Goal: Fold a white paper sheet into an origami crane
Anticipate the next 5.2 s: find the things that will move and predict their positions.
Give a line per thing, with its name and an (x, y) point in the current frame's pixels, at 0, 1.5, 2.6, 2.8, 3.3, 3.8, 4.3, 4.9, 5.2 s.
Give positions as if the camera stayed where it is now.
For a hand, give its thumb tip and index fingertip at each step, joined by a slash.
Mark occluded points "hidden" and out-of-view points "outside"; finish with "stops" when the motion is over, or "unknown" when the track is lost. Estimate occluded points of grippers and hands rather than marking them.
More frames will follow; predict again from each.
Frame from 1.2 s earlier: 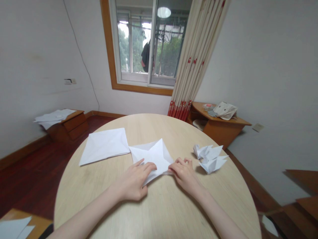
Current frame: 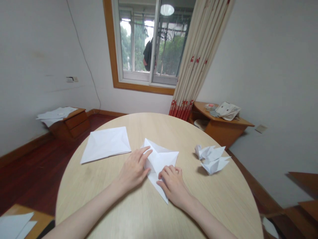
left hand: (148, 166)/(153, 151) (151, 170)/(149, 146) (151, 172)/(148, 146) (151, 171)/(148, 146) (151, 172)/(148, 146) (153, 173)/(148, 146) (153, 172)/(147, 146) (153, 172)/(149, 146) (149, 168)/(146, 145)
right hand: (159, 180)/(159, 179) (156, 171)/(159, 174) (151, 180)/(156, 180) (151, 181)/(157, 181) (154, 187)/(161, 187) (156, 197)/(165, 193) (160, 208)/(167, 195) (160, 178)/(163, 180) (164, 173)/(160, 172)

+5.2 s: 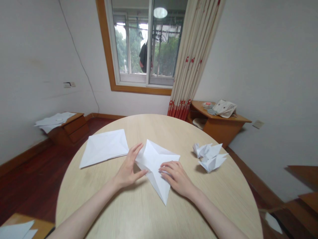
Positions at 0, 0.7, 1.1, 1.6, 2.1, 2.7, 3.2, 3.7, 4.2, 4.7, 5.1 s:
left hand: (147, 169)/(144, 146) (143, 185)/(146, 161) (139, 181)/(145, 165) (141, 170)/(141, 173) (139, 157)/(140, 161) (138, 153)/(138, 156) (147, 164)/(148, 153) (154, 177)/(158, 163) (153, 173)/(156, 163) (153, 173)/(155, 165) (149, 175)/(150, 160)
right hand: (162, 173)/(159, 172) (165, 175)/(157, 171) (167, 201)/(160, 171) (172, 183)/(167, 181) (172, 168)/(173, 171) (171, 162)/(173, 156) (173, 160)/(174, 154) (174, 161)/(175, 152) (168, 166)/(165, 155) (158, 173)/(157, 160) (159, 174)/(158, 161)

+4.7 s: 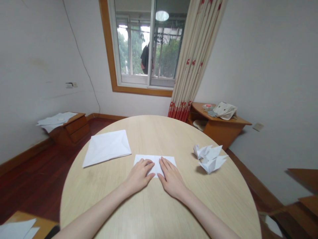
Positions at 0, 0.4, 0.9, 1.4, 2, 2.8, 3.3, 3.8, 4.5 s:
white paper sheet: (156, 165) (155, 166) (154, 166) (155, 166) (154, 166) (155, 166) (156, 165) (155, 167) (156, 174)
left hand: (154, 173)/(156, 165) (150, 175)/(151, 160) (145, 177)/(146, 158) (142, 179)/(144, 157) (142, 179)/(146, 155) (146, 178)/(149, 152) (147, 167)/(148, 148) (137, 154)/(144, 144) (150, 174)/(154, 170)
right hand: (159, 173)/(158, 161) (160, 174)/(159, 161) (164, 172)/(160, 162) (173, 173)/(168, 161) (173, 174)/(166, 161) (165, 178)/(165, 156) (165, 175)/(166, 152) (168, 170)/(165, 154) (171, 173)/(164, 176)

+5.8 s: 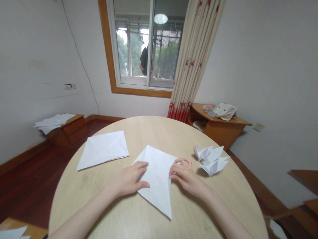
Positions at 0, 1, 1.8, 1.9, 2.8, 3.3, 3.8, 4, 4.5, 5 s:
white paper sheet: (156, 175) (157, 171) (155, 170) (155, 170) (157, 167) (155, 167) (155, 169) (155, 171) stops
left hand: (149, 185)/(149, 172) (140, 188)/(144, 180) (136, 188)/(148, 175) (136, 186)/(148, 175) (142, 167)/(146, 155) (144, 165)/(150, 154) (153, 173)/(152, 156) (154, 174)/(152, 160) (155, 181)/(154, 163) (153, 182)/(154, 164)
right hand: (170, 174)/(171, 179) (173, 170)/(172, 175) (162, 219)/(157, 178) (164, 216)/(157, 178) (174, 171)/(170, 162) (170, 168)/(165, 156) (161, 173)/(160, 159) (159, 175)/(158, 162) (156, 180)/(157, 164) (160, 178)/(157, 164)

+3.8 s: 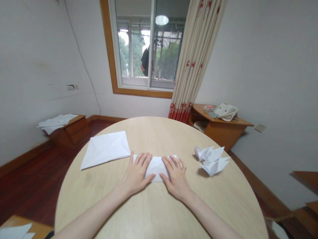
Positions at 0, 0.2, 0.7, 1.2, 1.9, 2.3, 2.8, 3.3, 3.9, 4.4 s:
left hand: (155, 173)/(153, 156) (156, 174)/(154, 160) (157, 180)/(155, 163) (154, 181)/(155, 164) (144, 186)/(149, 163) (142, 187)/(147, 161) (142, 190)/(148, 161) (144, 174)/(149, 156) (147, 166)/(150, 157) (146, 167)/(147, 165)
right hand: (162, 173)/(161, 159) (160, 175)/(159, 162) (158, 179)/(158, 163) (161, 177)/(158, 164) (171, 178)/(169, 161) (170, 177)/(170, 160) (169, 179)/(170, 157) (169, 174)/(171, 152) (172, 167)/(170, 156) (174, 167)/(170, 158)

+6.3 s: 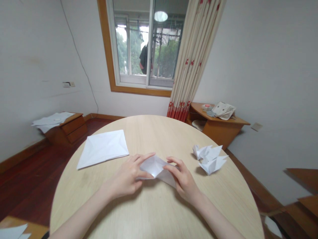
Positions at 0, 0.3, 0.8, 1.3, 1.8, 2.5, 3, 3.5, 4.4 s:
left hand: (139, 178)/(154, 180) (135, 177)/(153, 180) (130, 170)/(146, 172) (137, 165)/(154, 158) (147, 162)/(148, 155) (149, 160)/(157, 154) (152, 163)/(156, 161) unknown
right hand: (174, 172)/(162, 166) (175, 176)/(162, 167) (177, 173)/(163, 163) (176, 169)/(167, 156) (173, 164)/(170, 159) (167, 160)/(163, 153) (168, 166)/(166, 158) (170, 164)/(170, 153) (167, 166)/(168, 155)

